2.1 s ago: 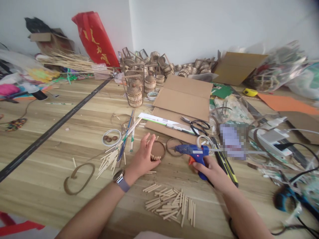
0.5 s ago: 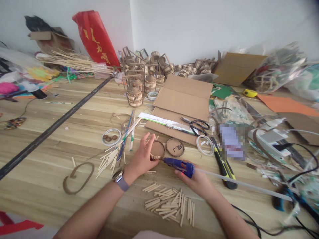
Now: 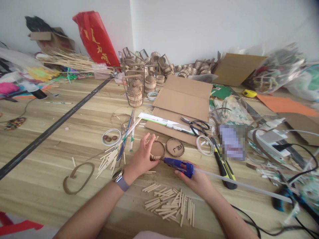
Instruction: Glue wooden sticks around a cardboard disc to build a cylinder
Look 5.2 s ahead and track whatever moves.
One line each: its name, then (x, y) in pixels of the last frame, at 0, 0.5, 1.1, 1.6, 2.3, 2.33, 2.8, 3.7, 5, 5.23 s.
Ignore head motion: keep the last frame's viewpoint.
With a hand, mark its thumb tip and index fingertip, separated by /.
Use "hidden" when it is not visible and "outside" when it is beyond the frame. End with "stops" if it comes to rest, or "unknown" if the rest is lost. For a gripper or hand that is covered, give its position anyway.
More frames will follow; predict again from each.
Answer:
blue hot glue gun: (182, 167) (182, 167) (193, 156) (190, 151) stops
short wooden stick: (151, 173) (151, 173) (151, 173) (151, 173) (150, 173) (150, 173) (165, 161) (162, 160) (162, 160) hidden
right hand: (176, 170)/(175, 167) (176, 170)/(175, 167) (185, 157)/(186, 162) (177, 165)/(175, 168) (158, 177)/(154, 178) (159, 177)/(155, 178) (169, 163)/(165, 166) (164, 161)/(160, 162) (164, 160)/(160, 160) (170, 157)/(165, 150)

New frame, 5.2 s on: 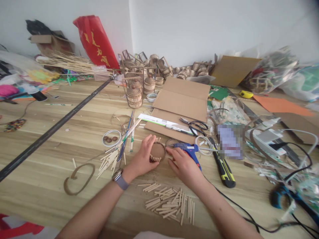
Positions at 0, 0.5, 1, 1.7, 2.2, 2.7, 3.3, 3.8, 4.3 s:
blue hot glue gun: (189, 149) (190, 150) (194, 155) (185, 165) (183, 167) (182, 166) (182, 167) (182, 167) (191, 157)
right hand: (169, 157)/(165, 150) (190, 155)/(193, 158) (187, 160)/(186, 163) (178, 170)/(175, 168) (176, 170)/(174, 170) (176, 170)/(174, 169) (176, 171)/(176, 169) (176, 171)/(175, 168) (182, 159)/(183, 164)

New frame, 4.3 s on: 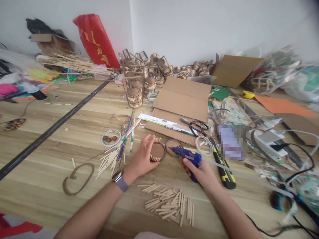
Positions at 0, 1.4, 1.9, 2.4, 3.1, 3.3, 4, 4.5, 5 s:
short wooden stick: (144, 185) (156, 174) (162, 159) (161, 159) (160, 159) (160, 159) hidden hidden hidden
right hand: (182, 159)/(183, 164) (158, 171)/(154, 173) (165, 159)/(162, 160) (164, 160)/(161, 161) (163, 159)/(161, 160) (163, 159)/(161, 161) (179, 153)/(176, 152) (188, 157)/(193, 163) (181, 164)/(183, 167)

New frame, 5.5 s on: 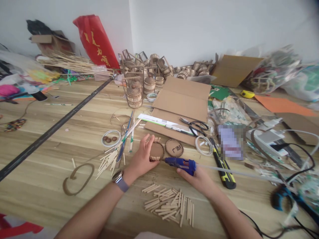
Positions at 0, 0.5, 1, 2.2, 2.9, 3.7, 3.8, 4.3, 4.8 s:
blue hot glue gun: (184, 165) (182, 166) (182, 166) (189, 150) stops
right hand: (177, 169)/(175, 166) (176, 169)/(173, 166) (176, 169)/(172, 167) (193, 155)/(193, 156) (150, 190)/(149, 192) (164, 161)/(161, 161) (164, 161)/(161, 161) (163, 159)/(159, 161) (163, 163)/(160, 165)

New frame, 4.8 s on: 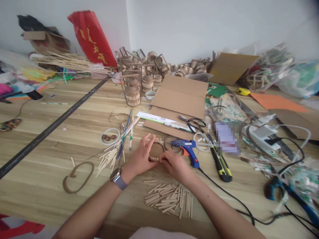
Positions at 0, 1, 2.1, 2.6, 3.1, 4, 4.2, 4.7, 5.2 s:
blue hot glue gun: (187, 147) (187, 147) (187, 147) (187, 147) (187, 147) (190, 146) (196, 148) (190, 160) (183, 165)
pile of short wooden sticks: (168, 199) (168, 199) (155, 187) (155, 188) (156, 188) (164, 184) stops
right hand: (163, 159)/(159, 162) (172, 160)/(167, 153) (157, 192)/(148, 180) (156, 198)/(149, 179) (156, 209)/(151, 180) (189, 150)/(193, 155) (190, 153)/(193, 154) (182, 164)/(179, 162) (177, 169)/(173, 164)

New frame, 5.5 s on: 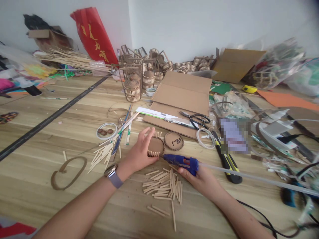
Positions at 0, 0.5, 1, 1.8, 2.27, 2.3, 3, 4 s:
blue hot glue gun: (185, 163) (185, 163) (185, 164) (195, 143) stops
short wooden stick: (174, 169) (174, 169) (174, 169) (174, 169) (172, 168) (172, 168) (175, 167) (166, 170)
right hand: (178, 167)/(174, 163) (178, 167)/(174, 164) (177, 167)/(173, 162) (199, 150)/(198, 151) (179, 168)/(174, 170) (180, 168)/(174, 171) (182, 165)/(176, 163) (177, 172)/(169, 177)

